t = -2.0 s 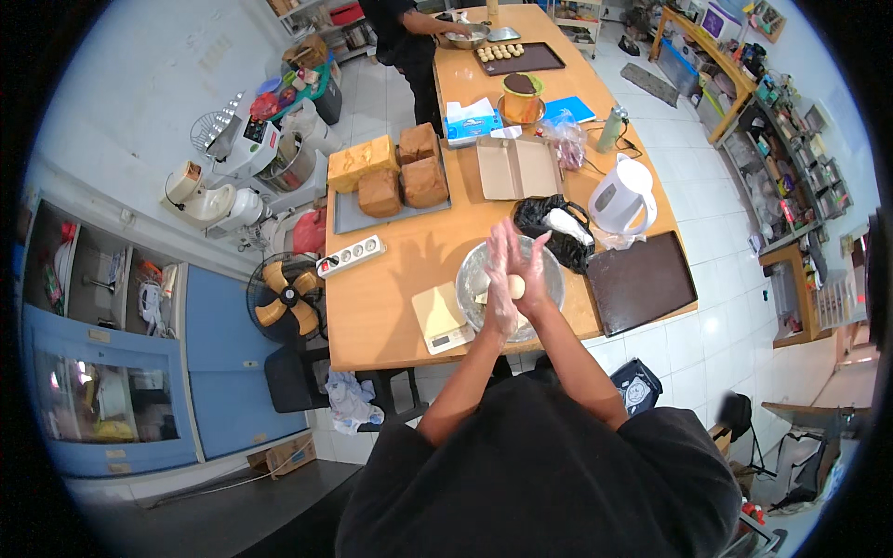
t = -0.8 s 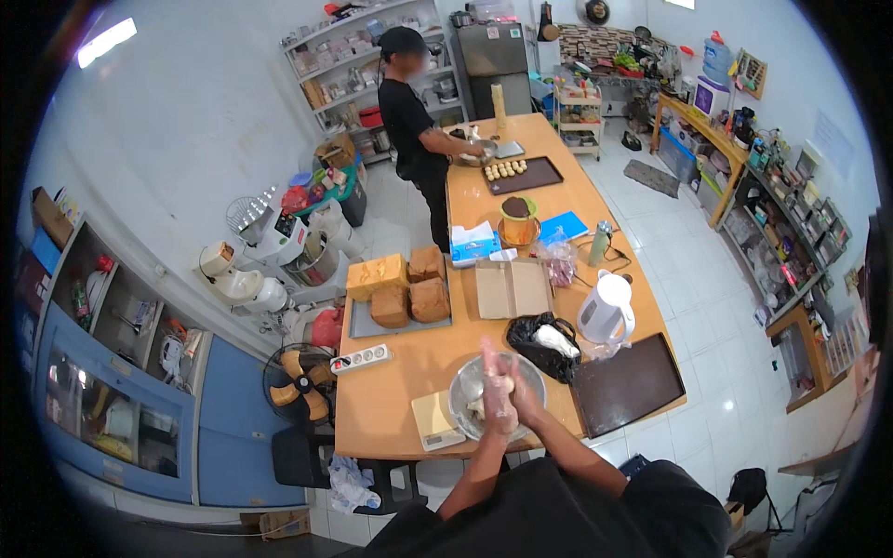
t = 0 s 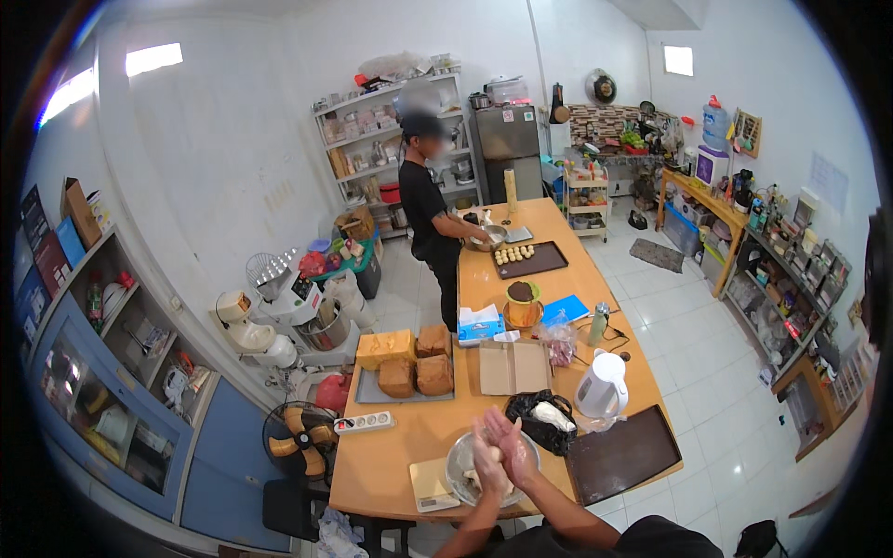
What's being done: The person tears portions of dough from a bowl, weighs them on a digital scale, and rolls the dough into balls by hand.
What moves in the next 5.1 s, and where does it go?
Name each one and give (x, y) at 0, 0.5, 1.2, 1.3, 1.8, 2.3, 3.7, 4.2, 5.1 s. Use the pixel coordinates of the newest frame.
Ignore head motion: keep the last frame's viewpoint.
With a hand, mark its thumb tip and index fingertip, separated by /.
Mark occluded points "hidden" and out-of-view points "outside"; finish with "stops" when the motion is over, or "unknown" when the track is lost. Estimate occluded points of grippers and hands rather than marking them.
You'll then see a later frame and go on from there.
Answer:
left hand: (479, 439)/(471, 417) (497, 432)/(465, 413) (475, 427)/(470, 403) (480, 429)/(480, 405) unknown

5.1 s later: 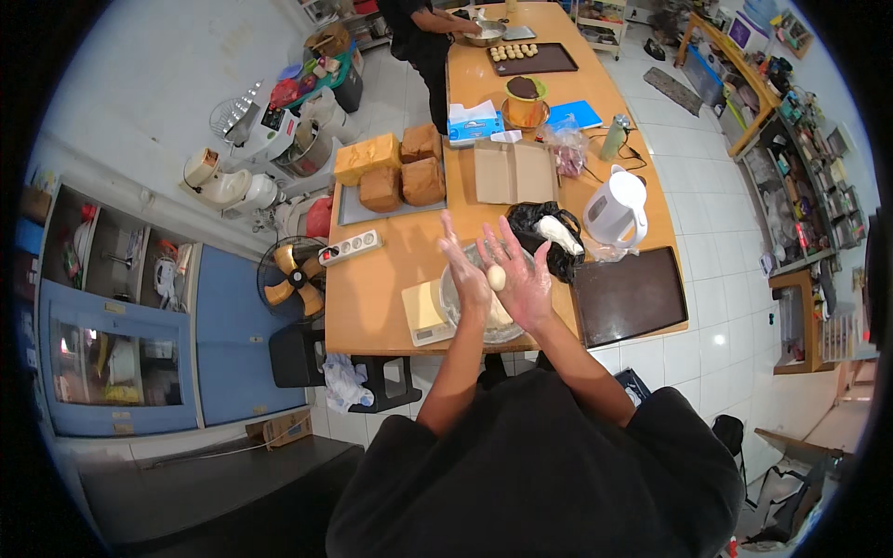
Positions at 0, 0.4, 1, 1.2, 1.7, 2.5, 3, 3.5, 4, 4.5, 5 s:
small dough ball: (495, 278) (495, 269) (504, 274) (513, 277) (510, 282) hidden hidden hidden (508, 284) (508, 292) (510, 291)
left hand: (456, 238)/(449, 216) (455, 231)/(449, 210) (439, 264)/(466, 220) (458, 276)/(482, 230) (509, 288)/(492, 248) unknown
right hand: (549, 242)/(495, 223) (543, 243)/(492, 224) (529, 243)/(499, 226) (535, 236)/(506, 221) (525, 232)/(504, 224) (530, 235)/(510, 227) (524, 242)/(508, 226) (528, 253)/(499, 234) (516, 254)/(491, 250) (542, 252)/(496, 230) (532, 248)/(493, 239)

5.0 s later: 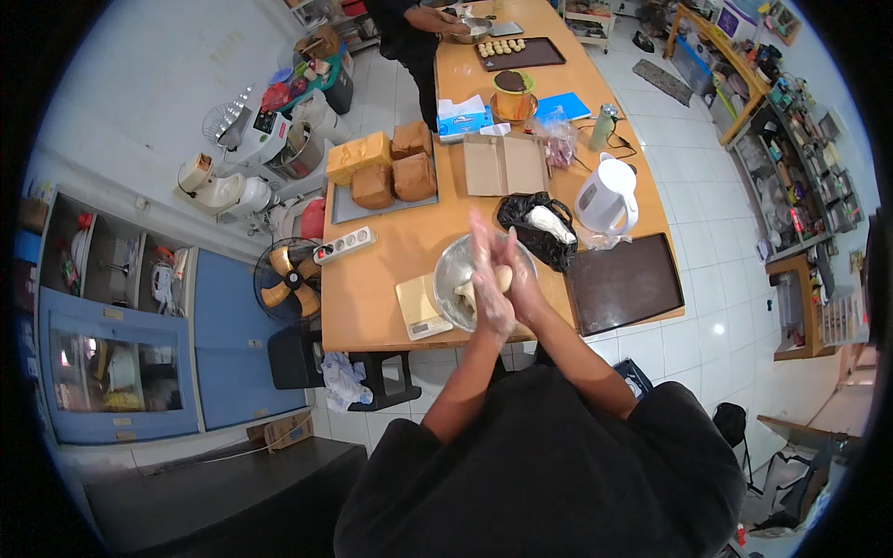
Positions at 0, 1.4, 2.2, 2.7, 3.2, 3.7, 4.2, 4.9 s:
small dough ball: (502, 278) (487, 274) (487, 262) (492, 273) (497, 270) (501, 283) (502, 277) hidden
left hand: (467, 273)/(475, 219) (452, 255)/(452, 226) (463, 241)/(449, 217) (446, 262)/(449, 223) (456, 262)/(459, 227) (484, 263)/(467, 228) (479, 258)/(475, 220) (518, 251)/(489, 215)
right hand: (523, 235)/(485, 228) (506, 243)/(478, 236) (511, 235)/(473, 226) (524, 229)/(480, 220) (530, 227)/(486, 216) (515, 235)/(477, 228) stops

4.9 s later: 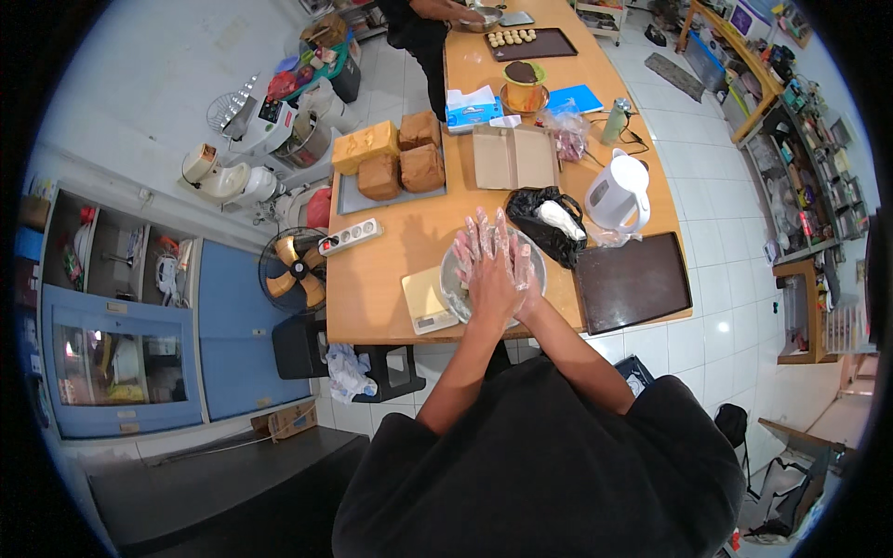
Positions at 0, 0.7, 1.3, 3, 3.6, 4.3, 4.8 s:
left hand: (526, 249)/(497, 211) (473, 257)/(473, 250) (500, 292)/(495, 289) (567, 281)/(564, 282) (564, 283)/(560, 282) (563, 284)/(557, 284) (577, 286)/(568, 279)
right hand: (520, 238)/(482, 221) (536, 263)/(514, 283) (574, 275)/(575, 269) (573, 271)/(580, 264) (580, 269)/(588, 262) stops

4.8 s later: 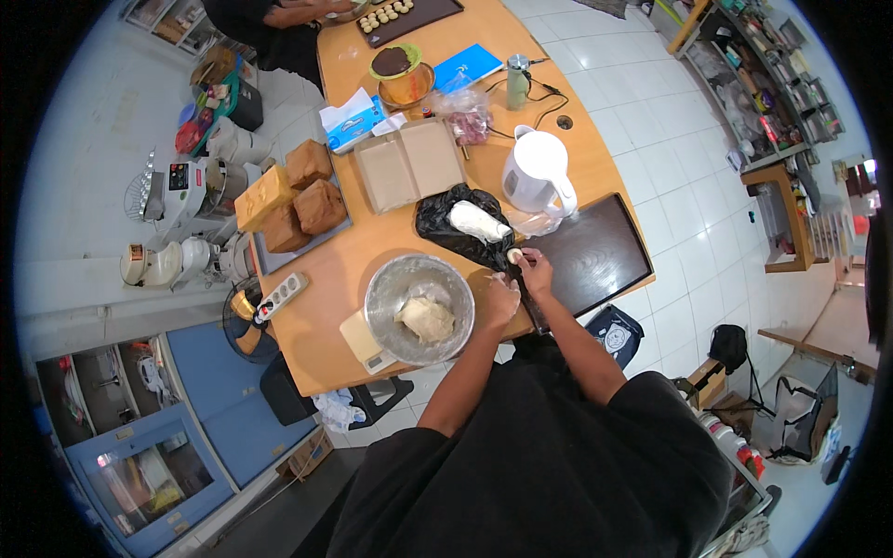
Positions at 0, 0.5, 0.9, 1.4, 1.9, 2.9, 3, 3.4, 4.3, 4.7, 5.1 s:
left hand: (513, 283)/(503, 275) (512, 285)/(492, 266) (506, 285)/(479, 258) (494, 286)/(492, 287) (425, 322)/(418, 318) (424, 311)/(420, 304) (420, 309)/(418, 303) (426, 319)/(427, 314) (419, 328)/(414, 315) (442, 324)/(441, 322) (428, 329)/(432, 322)
right hand: (516, 256)/(521, 250) (518, 257)/(518, 253) (515, 258)/(513, 254) (526, 260)/(520, 260) (450, 300)/(444, 296) (447, 322)/(441, 296) (455, 312)/(445, 288) (478, 290)/(475, 261) stops

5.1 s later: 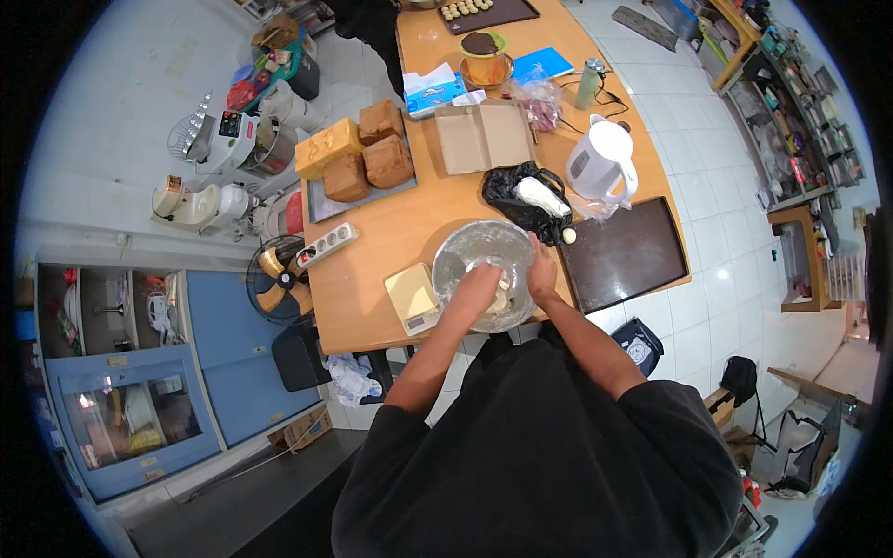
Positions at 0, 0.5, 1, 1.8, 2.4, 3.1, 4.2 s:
left hand: (489, 286)/(493, 280) (480, 279)/(488, 262) (468, 258)/(468, 237) (505, 301)/(503, 269) (484, 287)/(470, 264) (494, 283)/(483, 269) (509, 292)/(500, 265)
right hand: (537, 259)/(533, 233) (539, 258)/(534, 231) (537, 261)/(536, 226) (505, 272)/(500, 270) (509, 277)/(506, 267) (513, 271)/(509, 266) (517, 268)/(507, 269)

